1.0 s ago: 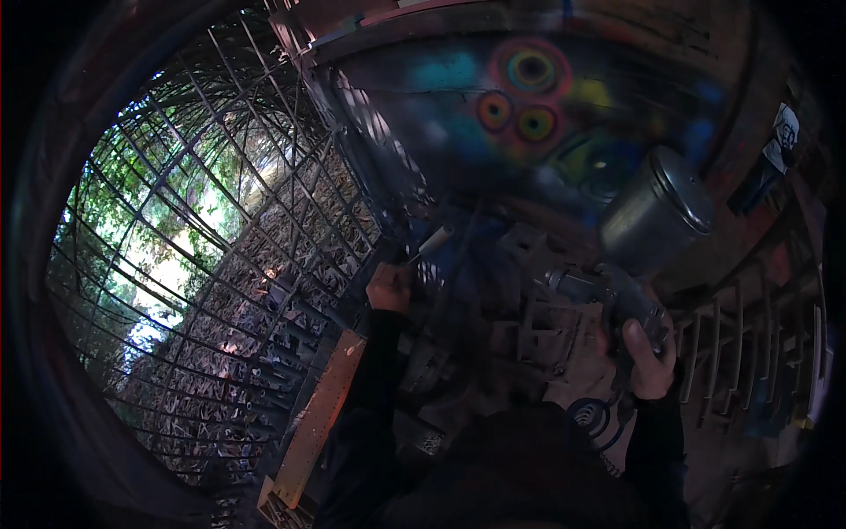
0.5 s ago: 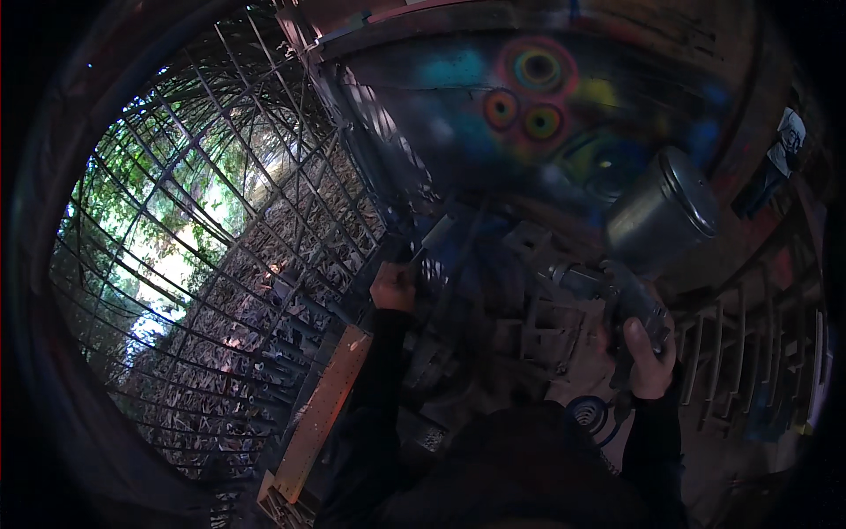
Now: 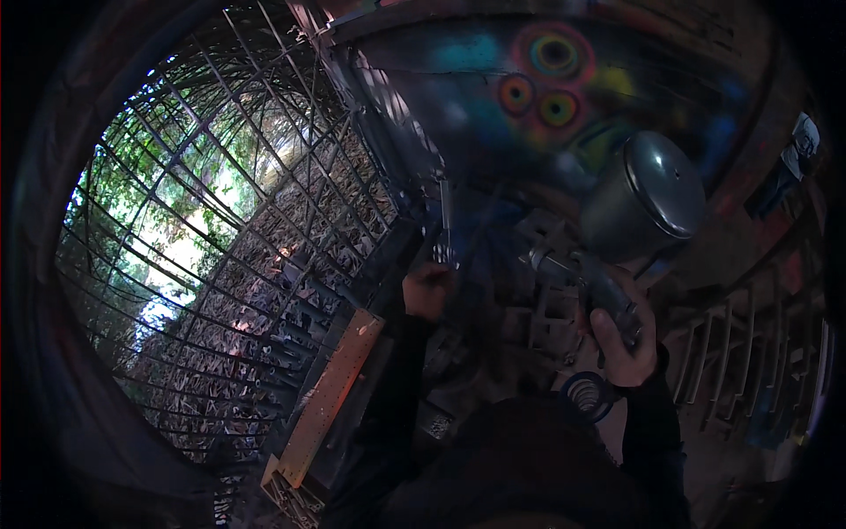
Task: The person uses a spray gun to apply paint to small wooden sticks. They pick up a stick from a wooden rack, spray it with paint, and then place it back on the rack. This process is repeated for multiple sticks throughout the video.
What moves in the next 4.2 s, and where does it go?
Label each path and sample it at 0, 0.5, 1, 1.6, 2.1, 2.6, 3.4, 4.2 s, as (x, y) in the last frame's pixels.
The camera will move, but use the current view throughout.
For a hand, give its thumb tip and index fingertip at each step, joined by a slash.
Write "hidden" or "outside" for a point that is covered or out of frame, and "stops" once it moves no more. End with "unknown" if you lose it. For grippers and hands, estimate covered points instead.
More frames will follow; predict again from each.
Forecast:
metal spray gun with paint cup: (609, 258) (610, 254) (616, 259) (620, 270) (624, 279) (616, 278) (540, 335) (524, 355)
gray-blue painted wooden stick on a thin rod: (446, 208) (436, 206) (437, 203) (435, 205) (434, 207) (439, 226) (257, 418) (283, 407)
left hand: (450, 275)/(448, 271) (445, 276)/(445, 272) (445, 274)/(444, 269) (441, 275)/(442, 271) (440, 276)/(445, 274) (435, 309)/(446, 303) (293, 431)/(293, 433) (301, 425)/(299, 424)
right hand: (595, 315)/(593, 270) (595, 314)/(594, 268) (604, 319)/(602, 271) (613, 331)/(606, 282) (622, 334)/(612, 285) (612, 331)/(615, 301) (533, 359)/(537, 346) (516, 385)/(524, 363)

